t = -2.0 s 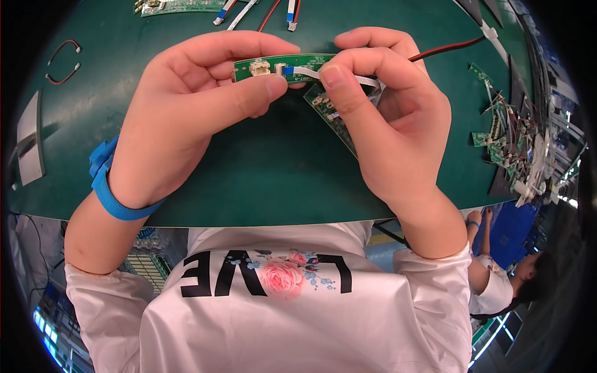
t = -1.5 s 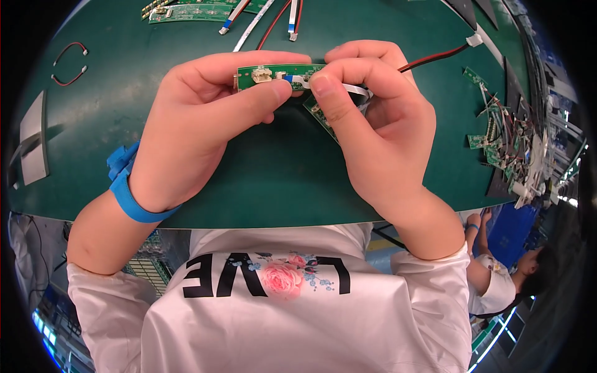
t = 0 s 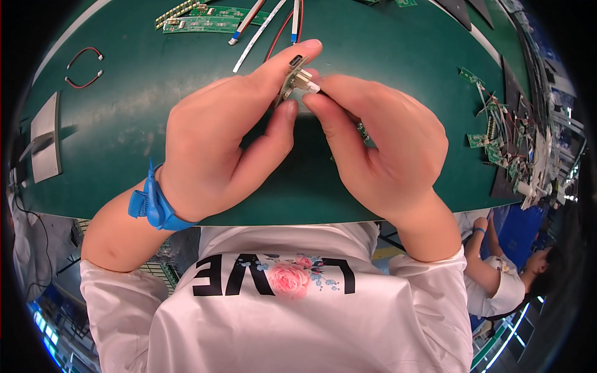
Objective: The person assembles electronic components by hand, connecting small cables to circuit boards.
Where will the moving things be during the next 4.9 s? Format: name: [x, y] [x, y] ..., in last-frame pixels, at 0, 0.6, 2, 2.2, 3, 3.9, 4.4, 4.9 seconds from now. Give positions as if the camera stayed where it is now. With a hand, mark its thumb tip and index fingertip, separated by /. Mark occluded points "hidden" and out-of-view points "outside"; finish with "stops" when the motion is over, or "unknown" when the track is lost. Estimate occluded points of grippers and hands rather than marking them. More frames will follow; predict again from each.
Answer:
long green circuit board: [291, 82] [298, 87] [309, 101] [320, 100] hidden hidden hidden hidden
small circuit board with attached cables: [360, 133] [343, 155] [338, 151] [351, 162] hidden hidden hidden hidden
long green circuit board: [201, 25] [201, 25] [201, 25] [201, 25] [197, 3] [276, 130] [302, 137] [344, 180]
small circuit board with attached cables: outside outside outside outside outside outside [479, 32] [418, 131]
left hand: [265, 106]/[295, 64] [270, 106]/[299, 68] [284, 132]/[316, 66] [302, 127]/[325, 60] [165, 26]/[166, 11] [251, 169]/[244, 149] [264, 174]/[289, 150] [320, 160]/[325, 175]
right hand: [322, 99]/[322, 89] [322, 104]/[323, 96] [324, 113]/[326, 107] [329, 103]/[337, 110] [517, 88]/[542, 92] outside [474, 51]/[453, 50] [415, 150]/[403, 149]

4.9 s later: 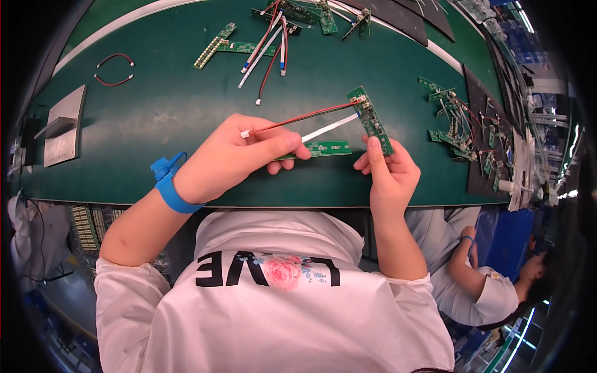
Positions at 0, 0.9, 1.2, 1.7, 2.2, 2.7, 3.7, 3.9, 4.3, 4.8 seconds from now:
long green circuit board: [312, 150] [288, 110] [298, 96] [297, 93] [298, 97] [297, 98] [303, 99] [305, 99] [303, 100] [297, 98]
small circuit board with attached cables: [370, 121] [325, 124] [334, 114] [321, 125] [316, 120] [317, 124] [320, 123] [316, 125] [313, 126] [306, 128]
left hand: [295, 136]/[301, 153] [286, 110]/[285, 120] [283, 108]/[299, 91] [281, 96]/[293, 80] [280, 99]/[291, 85] [281, 101]/[291, 88] [286, 105]/[296, 88] [289, 102]/[299, 88] [287, 105]/[296, 89] [281, 103]/[290, 85]
right hand: [372, 138]/[365, 141] [308, 111]/[310, 110] [329, 99]/[331, 97] [324, 113]/[322, 106] [315, 108]/[315, 99] [314, 112]/[314, 107] [310, 110]/[317, 90] [311, 109]/[319, 94] [308, 109]/[314, 95] [299, 105]/[306, 95]

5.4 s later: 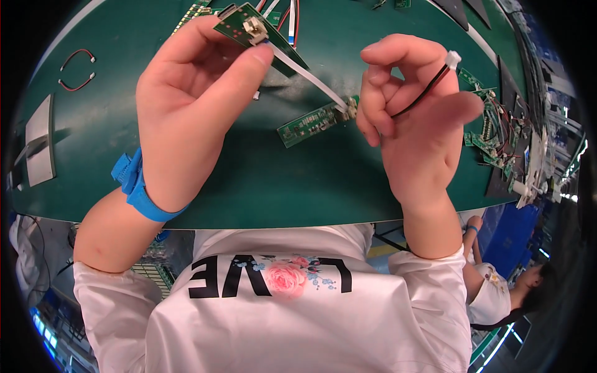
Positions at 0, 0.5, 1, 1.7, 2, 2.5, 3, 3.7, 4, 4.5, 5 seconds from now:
long green circuit board: [261, 37] [283, 68] [292, 78] [315, 101] [327, 98] hidden hidden hidden hidden hidden hidden
small circuit board with attached cables: [317, 122] [368, 136] [369, 140] [368, 146] [367, 148] hidden hidden hidden hidden hidden hidden
long green circuit board: [191, 15] [191, 15] [191, 15] [191, 15] [191, 15] [163, 14] [285, 193] [237, 204] [258, 183] [284, 139] [284, 79]
small circuit board with attached cables: hidden hidden hidden hidden outside outside outside outside outside outside [382, 107]
left hand: [247, 60]/[263, 33] [287, 105]/[301, 45] [277, 109]/[309, 67] [271, 120]/[313, 90] [310, 126]/[339, 61] [165, 36]/[164, 30] [251, 170]/[205, 102] [225, 215]/[217, 206] [256, 191]/[267, 183] [306, 153]/[303, 155] [296, 74]/[302, 99]
right hand: [453, 75]/[359, 57] [322, 96]/[326, 89] [330, 96]/[331, 89] [334, 112]/[338, 108] [361, 86]/[360, 78] [515, 97]/[529, 95] [312, 178]/[322, 227] outside/[396, 1] outside outside [381, 112]/[388, 102]

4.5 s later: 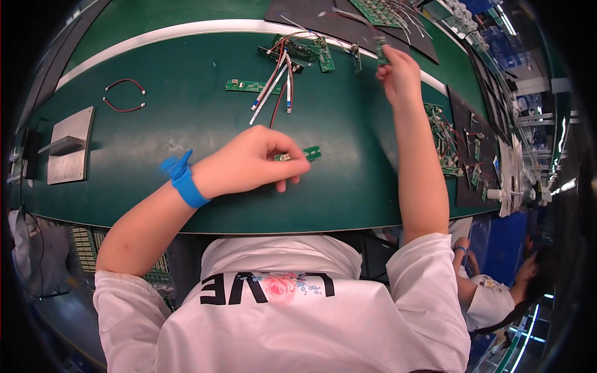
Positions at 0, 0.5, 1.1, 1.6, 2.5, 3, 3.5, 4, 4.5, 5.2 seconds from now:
long green circuit board: [294, 156] [293, 126] [288, 140] [284, 137] [292, 137] [292, 137] [293, 136] [293, 136] [294, 135] [279, 120]
small circuit board with attached cables: [382, 53] [347, 140] [337, 122] [332, 117] [327, 137] [323, 133] [325, 134] [325, 132] [327, 137] [308, 153]
left hand: [304, 169]/[302, 174] [298, 123]/[300, 140] [296, 149]/[291, 156] [287, 146]/[285, 148] [282, 140]/[292, 129] [281, 137]/[291, 126] unknown
right hand: [386, 44]/[383, 49] [349, 146]/[354, 140] [331, 164]/[333, 145] [316, 134]/[318, 135] [312, 143]/[311, 140] [309, 142]/[309, 137] [308, 142]/[308, 137] [310, 142]/[309, 135] [309, 142]/[308, 136] [343, 106]/[322, 103]

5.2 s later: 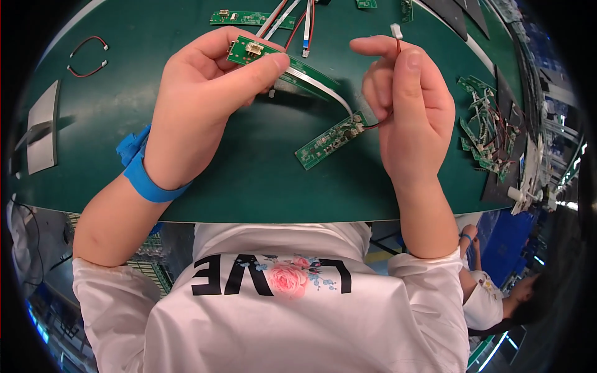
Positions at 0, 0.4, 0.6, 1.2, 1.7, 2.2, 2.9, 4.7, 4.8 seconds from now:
long green circuit board: [283, 67] [277, 74] [283, 78] [293, 88] [303, 94] hidden hidden hidden hidden
small circuit board with attached cables: [331, 141] [323, 152] [331, 156] [332, 161] [332, 163] [494, 124] hidden hidden hidden
long green circuit board: [251, 19] [251, 19] [251, 19] [251, 19] [251, 19] [246, 9] [377, 190] [329, 167] [319, 164]
small circuit board with attached cables: [407, 9] [407, 9] [407, 9] [407, 9] [407, 9] [407, 9] [407, 9] [418, 161] [423, 160]
left hand: [276, 74]/[285, 62] [282, 88]/[298, 65] [274, 100]/[299, 57] [273, 107]/[302, 78] [290, 117]/[315, 75] [211, 16]/[211, 6] [275, 197]/[309, 169] [305, 153]/[309, 165] [309, 166]/[309, 170]
right hand: [398, 59]/[359, 46] [326, 96]/[316, 85] [319, 107]/[319, 94] [326, 109]/[330, 100] [330, 120]/[325, 109] [506, 108]/[506, 106] [358, 147]/[332, 156] [407, 155]/[421, 126] [414, 156]/[425, 130]

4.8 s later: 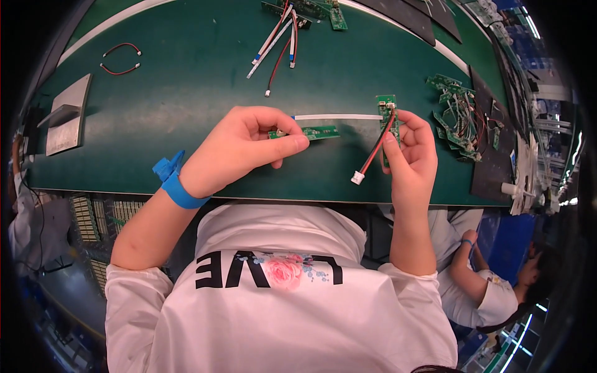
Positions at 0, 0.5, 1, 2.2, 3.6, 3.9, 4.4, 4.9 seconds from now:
long green circuit board: [304, 133] [315, 132] [334, 109] [318, 77] [323, 74] [325, 75] [322, 77] [317, 74]
small circuit board with attached cables: [389, 131] [388, 139] [365, 137] [351, 125] [351, 123] [353, 124] [351, 127] [352, 110]
left hand: [297, 138]/[299, 146] [296, 104]/[309, 132] [333, 103]/[327, 116] [303, 90]/[318, 66] [307, 76]/[320, 69] [310, 81]/[322, 71] [311, 88]/[319, 72] [303, 83]/[306, 73]
right hand: [385, 134]/[393, 113] [384, 141]/[394, 119] [396, 120]/[397, 86] [343, 91]/[343, 88] [341, 88]/[344, 81] [341, 89]/[344, 81] [337, 93]/[338, 85] [376, 55]/[349, 60]

